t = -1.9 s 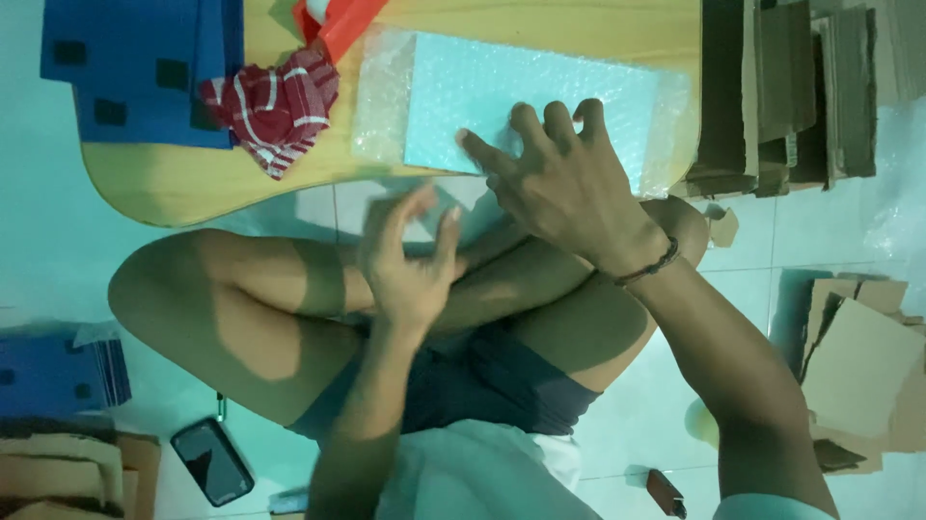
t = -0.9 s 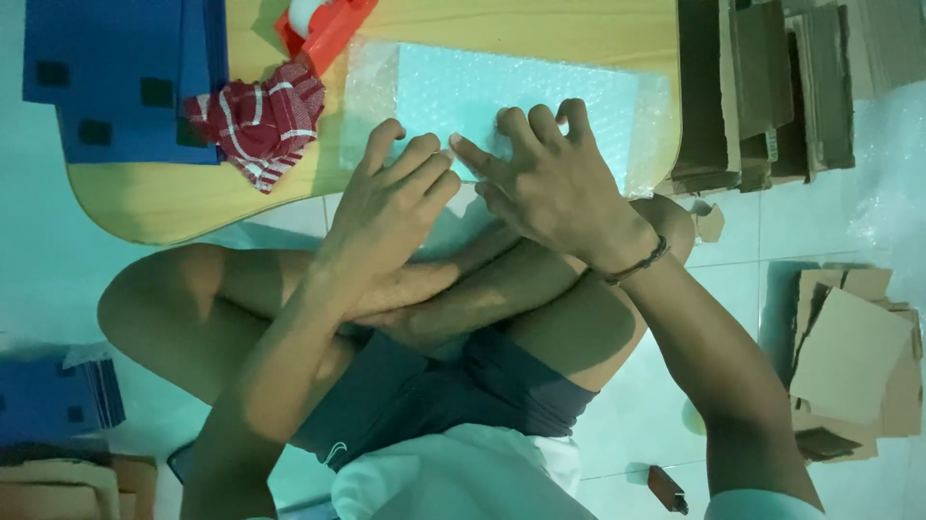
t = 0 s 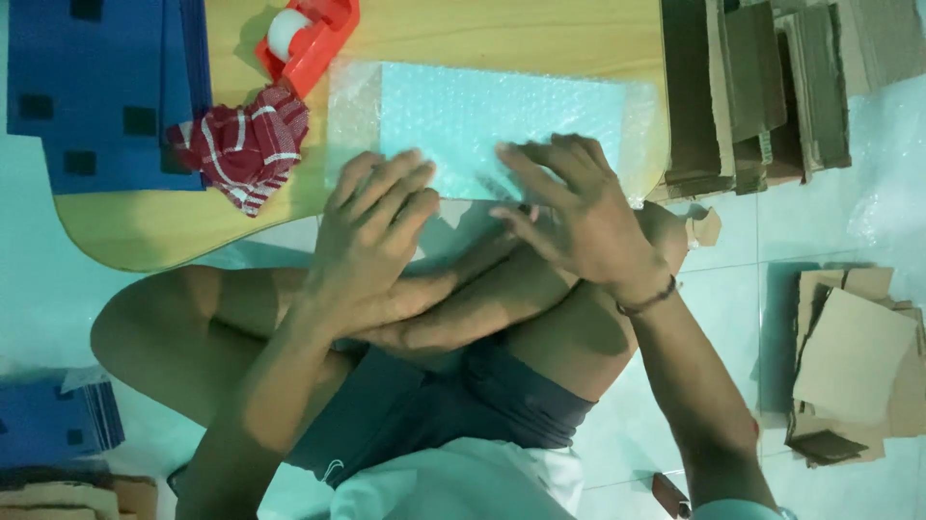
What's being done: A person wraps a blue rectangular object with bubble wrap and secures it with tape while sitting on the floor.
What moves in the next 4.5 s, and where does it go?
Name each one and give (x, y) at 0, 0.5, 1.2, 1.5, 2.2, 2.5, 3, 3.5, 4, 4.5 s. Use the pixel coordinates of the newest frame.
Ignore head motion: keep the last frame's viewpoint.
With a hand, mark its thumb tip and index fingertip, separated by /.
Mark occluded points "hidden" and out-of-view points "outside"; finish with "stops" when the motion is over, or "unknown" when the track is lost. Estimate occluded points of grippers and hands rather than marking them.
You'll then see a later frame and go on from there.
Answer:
red tape dispenser: (307, 39) (307, 39) (397, 5) (532, 112) (536, 109) (530, 119) (536, 115) (540, 112) (547, 112) (554, 120)
left hand: (453, 257)/(436, 203) (457, 262)/(441, 183) (390, 58)/outside (516, 135)/(520, 74) (479, 135)/(526, 72) (482, 136)/(529, 80) (486, 129)/(532, 75) (499, 128)/(531, 71) (509, 134)/(536, 71) (533, 137)/(544, 83)
right hand: (496, 215)/(501, 148) (576, 223)/(596, 176) (583, 218)/(590, 196) (598, 234)/(617, 179) (581, 131)/(568, 95) (581, 135)/(575, 115) (609, 133)/(613, 145) (611, 139)/(614, 146) (619, 140)/(620, 142) (605, 134)/(611, 144)

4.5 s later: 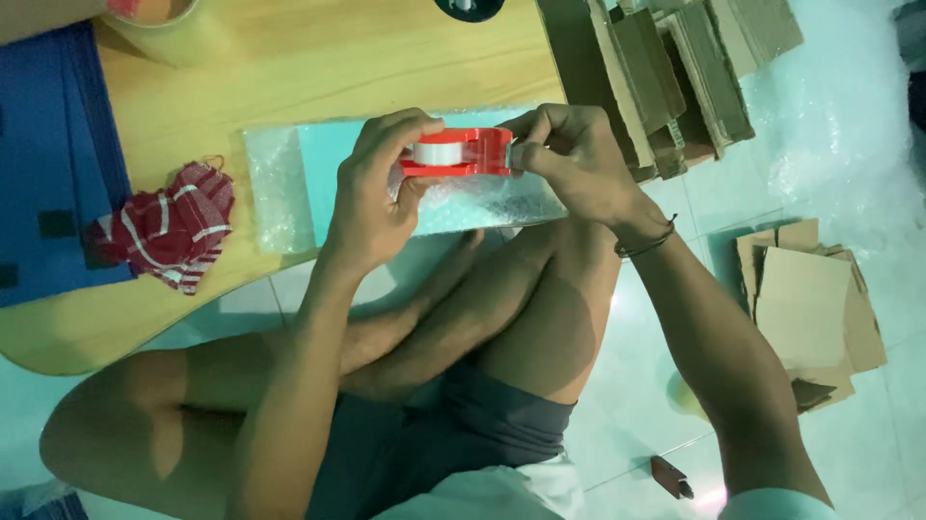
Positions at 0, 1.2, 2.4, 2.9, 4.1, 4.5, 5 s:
red tape dispenser: (456, 152) (251, 35) (236, 85) stops
left hand: (443, 169)/(439, 120) (266, 71)/(225, 2) (473, 253)/(475, 240) (496, 258)/(482, 216) (483, 205)/(494, 196) (474, 212)/(490, 206) (505, 263)/(481, 205)
right hand: (511, 152)/(519, 159) (534, 215)/(532, 199) (514, 234)/(500, 192) (523, 241)/(499, 182) (494, 228)/(488, 187) stops

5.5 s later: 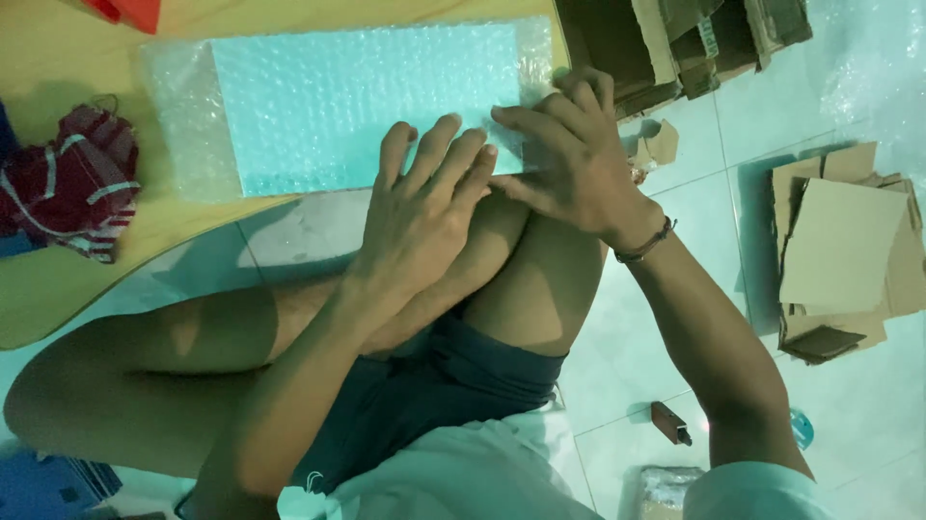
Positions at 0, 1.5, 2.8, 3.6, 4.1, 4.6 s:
blue rectangular object in bubble wrap: (365, 108) (393, 107) (393, 117) (408, 163) (401, 248) (403, 170)
left hand: (483, 183)/(490, 148) (278, 215)/(237, 199) (371, 226)/(376, 194) (438, 231)/(429, 184) (411, 286)/(415, 213) (376, 218)/(368, 190)
right hand: (488, 177)/(495, 113) (559, 152)/(600, 124) (583, 170)/(644, 173) (684, 285)/(717, 267) (490, 154)/(471, 126) (447, 51)/(443, 79)

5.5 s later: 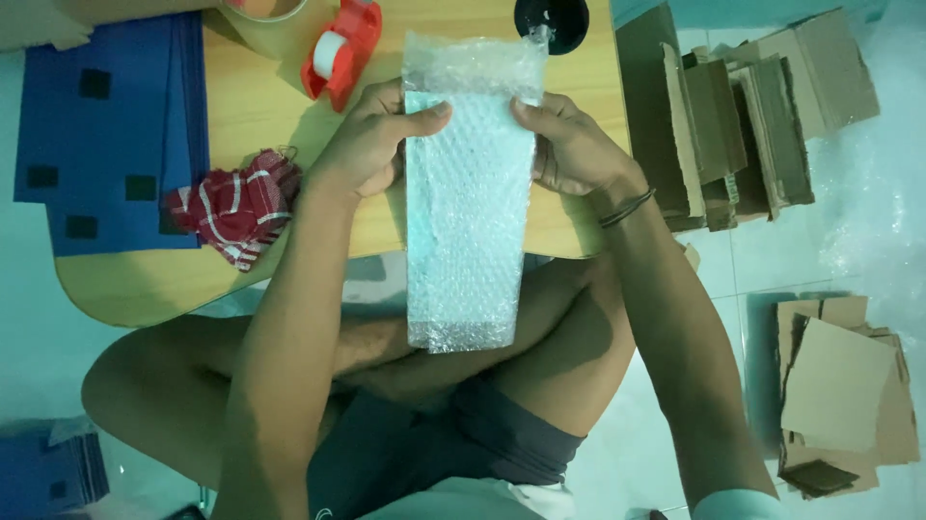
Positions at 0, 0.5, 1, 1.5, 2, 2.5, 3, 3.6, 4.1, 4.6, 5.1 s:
blue rectangular object in bubble wrap: (467, 202) (470, 231) (463, 250) (470, 264) (467, 261) (471, 261) stops
red tape dispenser: (342, 52) (342, 52) (342, 52) (342, 52) (342, 52) (342, 52) (342, 52) (342, 52) (342, 52) (361, 65) (508, 122)
left hand: (440, 117)/(451, 101) (421, 135)/(452, 101) (419, 149)/(449, 128) (415, 163)/(449, 141) (412, 159)/(446, 132) (444, 169)/(446, 159) (444, 163)/(441, 151) (444, 167)/(424, 174) (387, 107)/(386, 144) (376, 95)/(338, 48) (475, 166)/(472, 92)
right hand: (521, 106)/(499, 118) (517, 126)/(508, 116) (499, 152)/(495, 128) (504, 164)/(510, 163) (500, 177)/(494, 144) (502, 161)/(494, 141) (501, 157)/(479, 135) (491, 149)/(465, 156) (491, 145)/(463, 157) (515, 175)/(467, 154) (497, 156)/(520, 110)

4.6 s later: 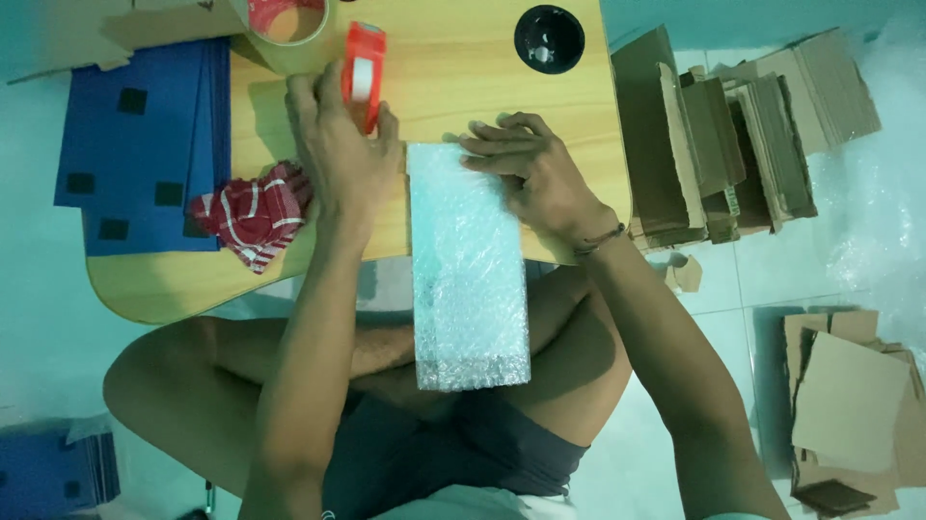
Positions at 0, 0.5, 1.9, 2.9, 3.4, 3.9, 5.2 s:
red tape dispenser: (363, 78) (491, 125) (500, 177) (513, 177) stops
left hand: (379, 108)/(344, 65) (469, 171)/(468, 103) (473, 206)/(501, 153) (492, 199)/(499, 149) stops
right hand: (512, 183)/(465, 163) (494, 164)/(514, 120) (532, 180)/(537, 163) (569, 180)/(568, 188) (573, 182)/(574, 189) (564, 175)/(568, 188) (554, 174)/(562, 187)

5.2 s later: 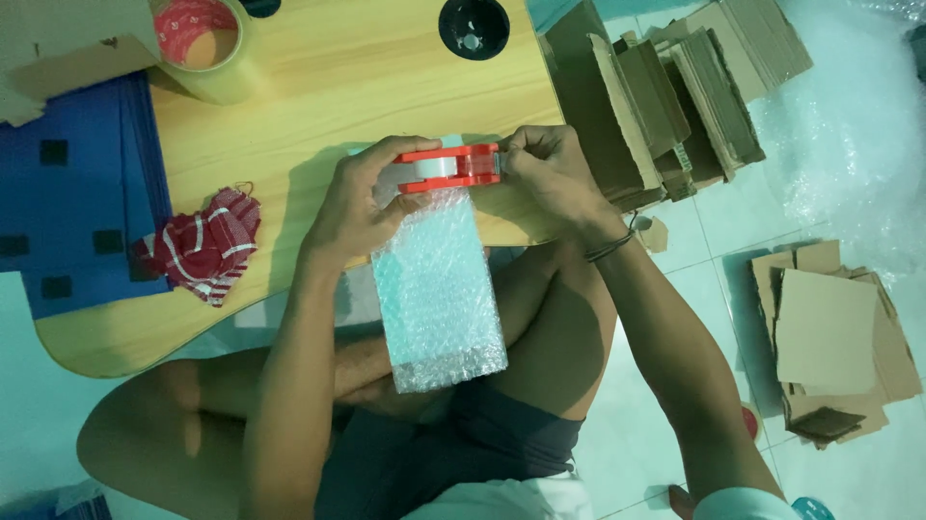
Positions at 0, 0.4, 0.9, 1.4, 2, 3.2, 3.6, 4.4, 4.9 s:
red tape dispenser: (450, 168) (451, 166) (449, 167) (413, 125) (347, 94) (316, 94) stops
left hand: (439, 194)/(439, 146) (439, 196)/(442, 146) (431, 193)/(434, 145) (398, 161)/(384, 100) (353, 130)/(316, 83) (411, 125)/(402, 99) (406, 160)/(387, 117) (440, 151)/(420, 113) (432, 147)/(423, 126)
right hand: (498, 160)/(509, 171) (501, 157)/(506, 169) (516, 142)/(532, 151) (492, 157)/(497, 113) (443, 187)/(451, 120) (439, 204)/(450, 131) (443, 201)/(430, 155) (442, 187)/(441, 176) (440, 190)/(444, 198)

